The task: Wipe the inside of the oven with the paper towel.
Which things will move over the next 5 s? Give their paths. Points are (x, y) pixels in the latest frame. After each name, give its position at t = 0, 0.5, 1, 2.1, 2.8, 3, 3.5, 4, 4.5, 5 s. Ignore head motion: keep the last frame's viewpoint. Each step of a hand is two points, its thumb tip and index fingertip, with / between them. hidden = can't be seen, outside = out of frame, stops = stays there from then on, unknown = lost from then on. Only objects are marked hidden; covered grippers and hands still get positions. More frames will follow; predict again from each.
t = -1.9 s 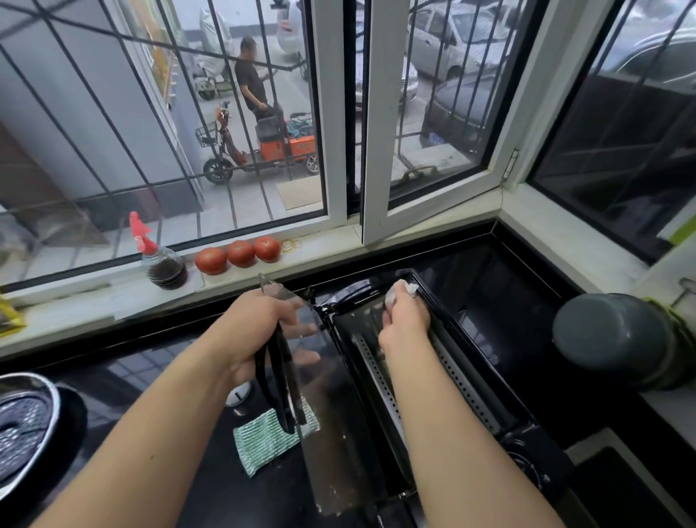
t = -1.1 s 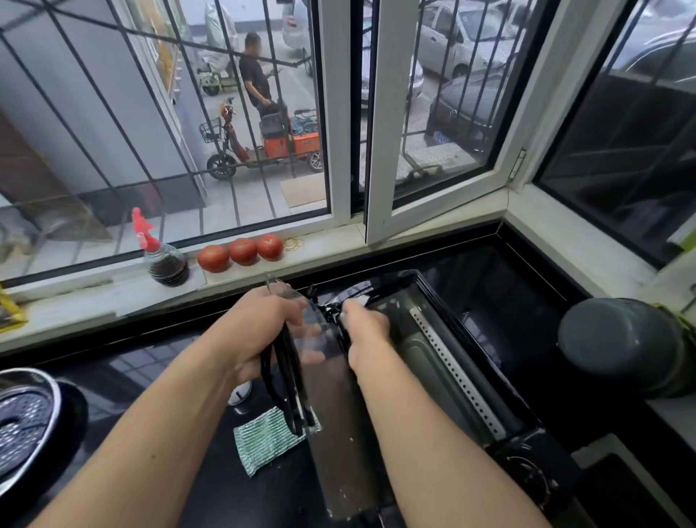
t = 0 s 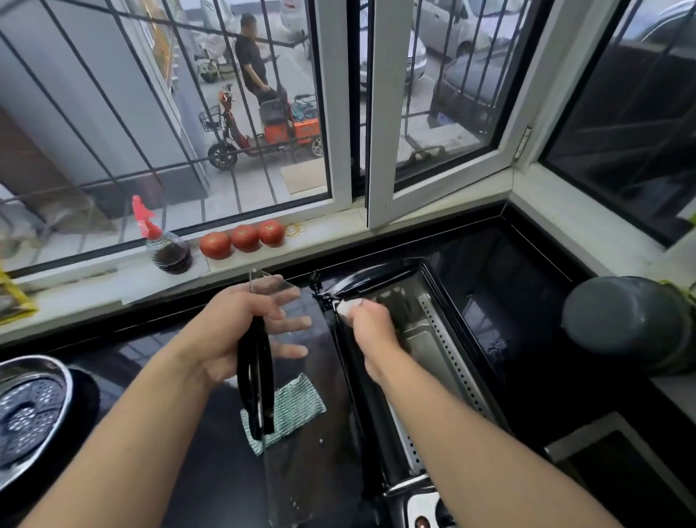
black toaster oven with glass door: (386, 397) (384, 396) (388, 395) (403, 394) (397, 386) (396, 388) (399, 388) (400, 387) (403, 388) (399, 393)
white paper towel: (348, 308) (357, 312) (365, 315) (364, 291) (392, 327) (383, 321) (401, 331) (386, 339) (390, 348) (377, 331)
left hand: (283, 323)/(293, 286) (284, 321)/(294, 288) (290, 316)/(299, 287) (294, 314)/(305, 289) (289, 318)/(298, 284) (290, 318)/(297, 282) (291, 320)/(302, 285) stops
right hand: (346, 315)/(339, 317) (374, 338)/(374, 340) (365, 316)/(353, 310) (374, 300)/(364, 302) (402, 323)/(397, 321) (394, 300)/(386, 293) (406, 326)/(400, 326) (390, 310)/(387, 311) (404, 325)/(396, 323) (382, 325)/(374, 320)

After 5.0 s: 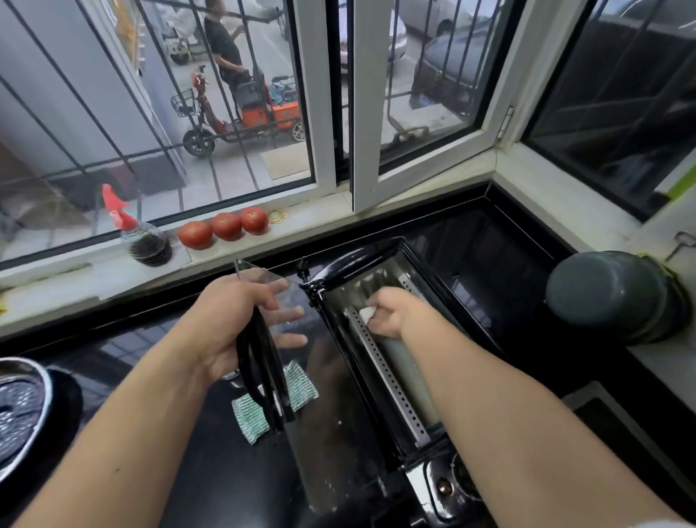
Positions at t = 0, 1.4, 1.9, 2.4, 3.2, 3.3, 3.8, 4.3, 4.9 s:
black toaster oven with glass door: (391, 376) (391, 376) (390, 373) (388, 379) (413, 381) (413, 385) (382, 390) (341, 406) (351, 407)
white paper towel: (368, 316) hidden hidden (347, 299) (390, 251) (404, 265) (495, 382) (400, 468) (482, 390)
left hand: (278, 312)/(284, 276) (271, 320)/(272, 280) (272, 315)/(274, 278) (268, 322)/(272, 282) (280, 307)/(291, 287) (281, 309)/(289, 290) (265, 322)/(266, 296) (221, 408)/(211, 352) (272, 525)/(269, 431)

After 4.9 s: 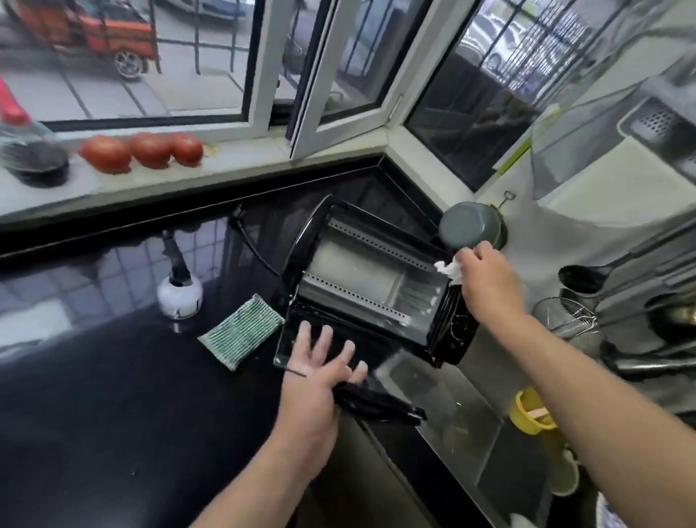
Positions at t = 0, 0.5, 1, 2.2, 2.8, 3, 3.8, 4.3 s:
white paper towel: (449, 270) (422, 300) (391, 279) hidden (432, 329) (412, 334) (410, 320) hidden
left hand: (346, 374)/(307, 322) (352, 364)/(307, 315) (349, 356)/(307, 309) (345, 361)/(299, 313) (343, 368)/(299, 322) stops
right hand: (475, 285)/(466, 269) (423, 317)/(424, 295) (406, 302)/(398, 291) (411, 298)/(394, 286) (434, 318)/(428, 305) (431, 345)/(422, 339) (418, 311)/(417, 314) (387, 310)/(381, 302)

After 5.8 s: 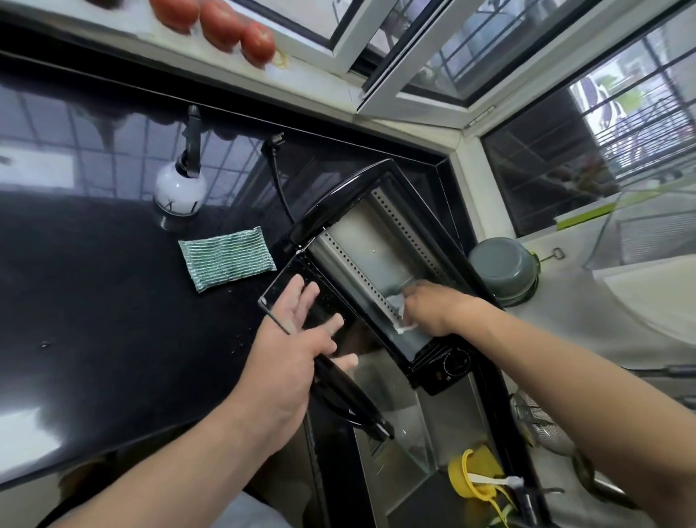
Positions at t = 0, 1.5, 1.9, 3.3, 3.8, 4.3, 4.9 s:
black toaster oven with glass door: (386, 283) (389, 279) (393, 275) (427, 276) (434, 271) (432, 271) (406, 273)
white paper towel: (398, 310) (405, 302) (394, 317) hidden (444, 268) (380, 209) (396, 309)
left hand: (328, 344)/(303, 271) (338, 335)/(309, 266) (330, 340)/(311, 263) (347, 322)/(328, 254) (350, 320)/(335, 248) (343, 312)/(326, 245) (324, 322)/(307, 251)
right hand: (415, 320)/(404, 323) (422, 306)/(410, 291) (399, 308)/(390, 300) unknown

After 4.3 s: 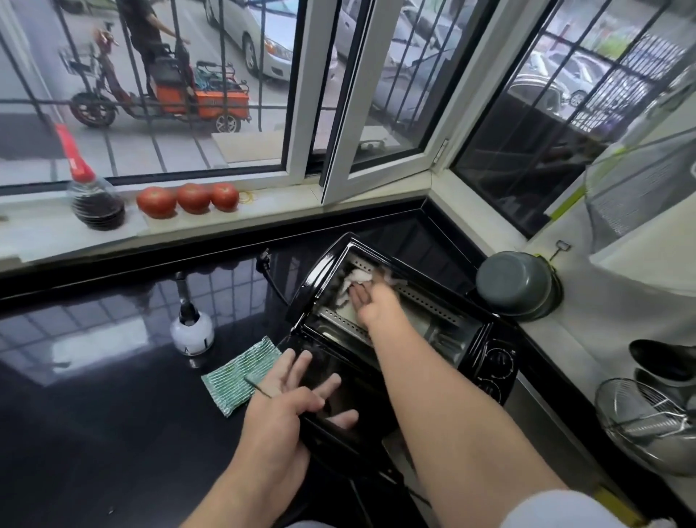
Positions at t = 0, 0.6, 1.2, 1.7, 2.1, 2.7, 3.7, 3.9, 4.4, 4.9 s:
black toaster oven with glass door: (397, 332) (379, 341) (385, 344) (388, 353) (386, 343) (375, 328) (375, 339) (376, 331) (383, 330) (383, 327)
white paper towel: (357, 282) (403, 370) (417, 387) (311, 326) (361, 346) (423, 337) (437, 316) (434, 324) (429, 341) (424, 356)
left hand: (322, 404)/(298, 344) (312, 418)/(287, 354) (316, 426)/(289, 366) (305, 437)/(287, 369) (316, 418)/(290, 356) (340, 373)/(322, 318) (336, 390)/(301, 336) (342, 387)/(305, 333) (343, 385)/(307, 329) (337, 384)/(307, 326)
right hand: (369, 266)/(359, 274) (437, 380)/(430, 384) (451, 420)/(455, 419) (309, 338)/(305, 342) (395, 353)/(402, 369) (447, 359)/(433, 353) (386, 313)/(399, 307) (466, 325)/(466, 325) (446, 351)/(440, 349) (433, 366)/(435, 356)

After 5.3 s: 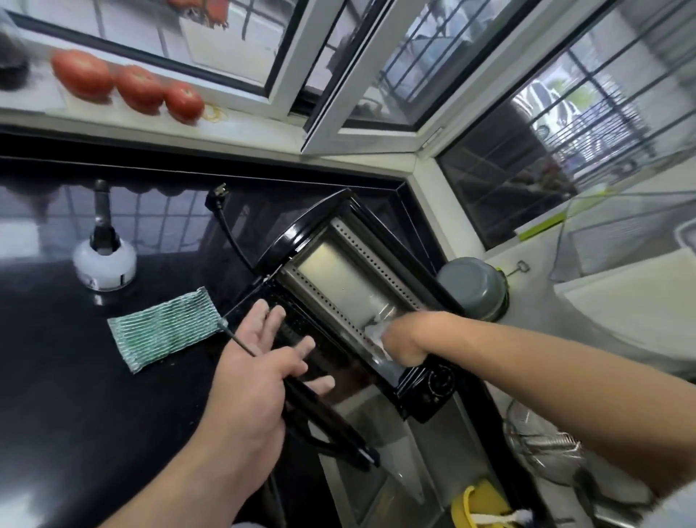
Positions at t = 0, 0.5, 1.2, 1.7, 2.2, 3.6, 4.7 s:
black toaster oven with glass door: (350, 310) (363, 311) (376, 295) (354, 285) stops
white paper towel: (377, 334) (403, 330) (444, 328) (407, 349) (290, 316) (275, 321) (269, 302)
left hand: (296, 367)/(265, 294) (308, 390)/(272, 316) (308, 396)/(280, 331) (278, 390)/(267, 365) (254, 393)/(236, 405) (257, 393)/(248, 401) (237, 394)/(250, 384)
right hand: (411, 351)/(392, 344) (425, 361)/(418, 357) (441, 340)/(446, 334) (402, 357)/(402, 355) (270, 338)/(285, 309) (271, 362)/(263, 335) (270, 319)/(257, 315)

